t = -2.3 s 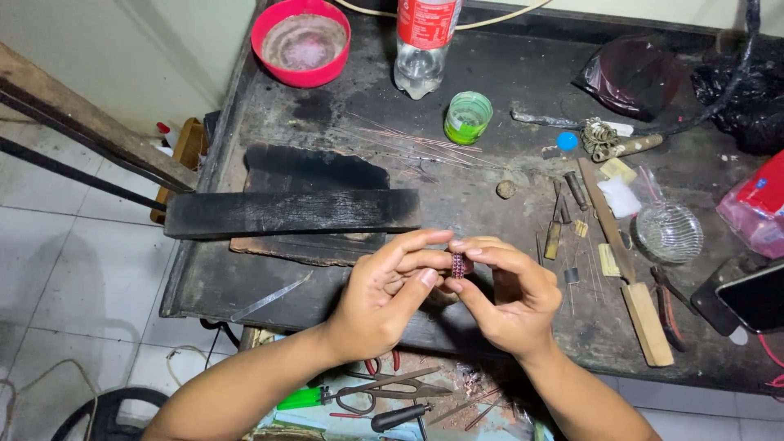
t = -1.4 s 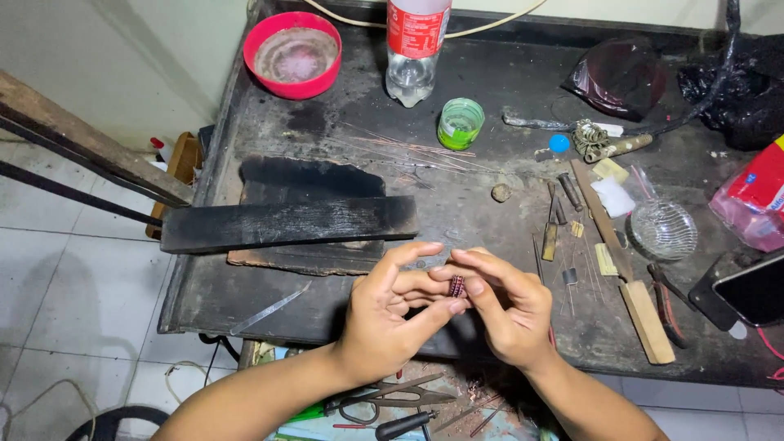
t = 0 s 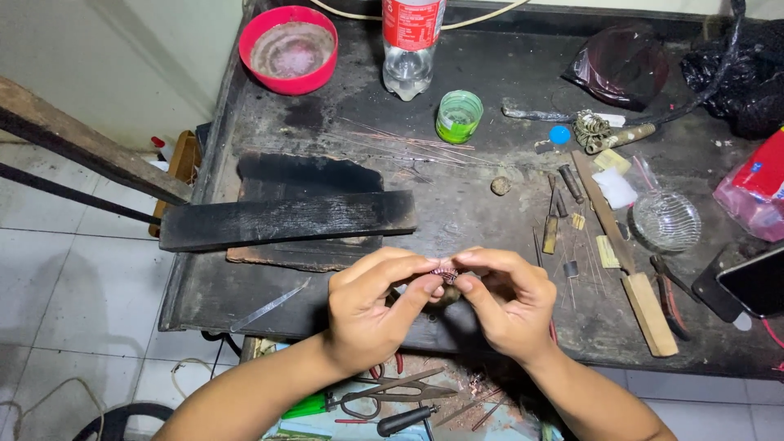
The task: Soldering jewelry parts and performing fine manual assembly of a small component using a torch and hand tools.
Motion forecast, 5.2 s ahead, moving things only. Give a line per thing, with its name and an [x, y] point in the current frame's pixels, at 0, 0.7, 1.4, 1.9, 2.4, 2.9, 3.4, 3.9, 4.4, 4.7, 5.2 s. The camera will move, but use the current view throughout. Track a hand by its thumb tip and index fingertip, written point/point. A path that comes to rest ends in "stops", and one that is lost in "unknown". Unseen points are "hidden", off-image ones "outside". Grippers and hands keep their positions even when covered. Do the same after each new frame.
small beaded copper jewelry piece: [445, 274] [446, 278] [448, 284] [449, 286] [469, 279] [473, 262] [471, 257] [468, 263] [482, 254] [484, 254] [485, 266]
small round white bowl: hidden hidden hidden hidden hidden [382, 301] [378, 315] [385, 318] stops
left hand: [434, 283]/[436, 263] [437, 286]/[438, 264] [441, 290]/[437, 267] [438, 287]/[435, 268] [436, 286]/[443, 263] [414, 284]/[420, 256] [390, 345]/[361, 286] [402, 349]/[372, 290] [358, 335]/[358, 326] [358, 335]/[360, 334] [350, 331]/[351, 328]
right hand: [457, 284]/[458, 267] [458, 289]/[460, 271] [460, 293]/[459, 279] [450, 302]/[454, 267] [475, 287]/[485, 273] [479, 275]/[490, 263] [480, 269]/[485, 257] [479, 274]/[481, 261] [491, 266]/[497, 253] [495, 266]/[500, 254] [496, 278]/[507, 267]

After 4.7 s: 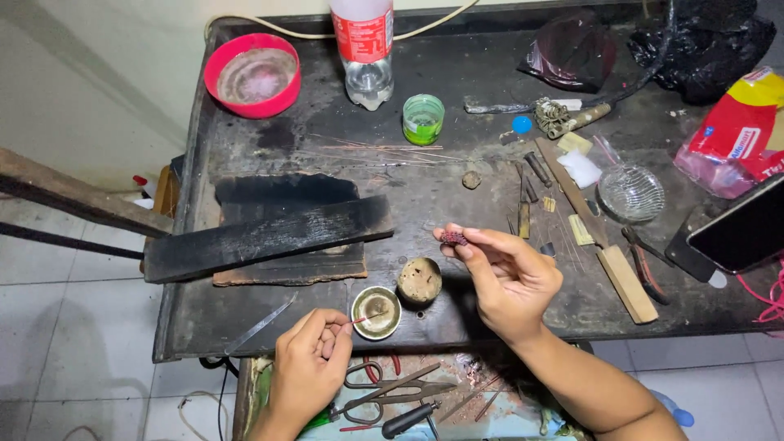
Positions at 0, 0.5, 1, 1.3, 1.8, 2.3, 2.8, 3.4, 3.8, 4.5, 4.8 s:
small beaded copper jewelry piece: [452, 238] [454, 249] [441, 329] [415, 325] [413, 322] [412, 325] [399, 324] stops
thin red-handled applicator: [365, 318] [354, 316] [345, 314] [348, 313] [347, 315] [348, 316] [349, 317] [356, 322] stops
left hand: [346, 332]/[348, 331] [338, 329]/[339, 326] [332, 328]/[331, 324] [334, 328]/[332, 325] [336, 327]/[333, 325] [336, 329]/[334, 328] [335, 329]/[333, 329] [339, 331]/[341, 331] stops
right hand: [464, 248]/[466, 236] [466, 259]/[474, 246] [452, 339]/[455, 317] [427, 337]/[426, 324] [427, 330]/[424, 314] [421, 335]/[422, 317] [409, 334]/[409, 313] [410, 330]/[412, 312] stops

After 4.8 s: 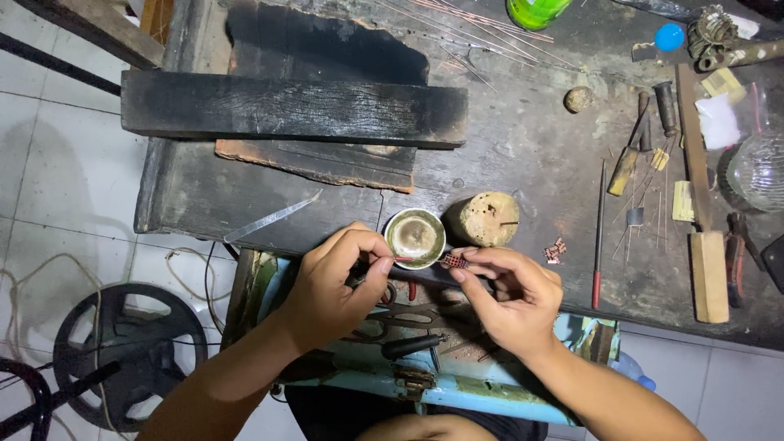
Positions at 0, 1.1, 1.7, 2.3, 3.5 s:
thin red-handled applicator: [412, 258] [403, 246] [408, 255] [412, 257] [401, 247]

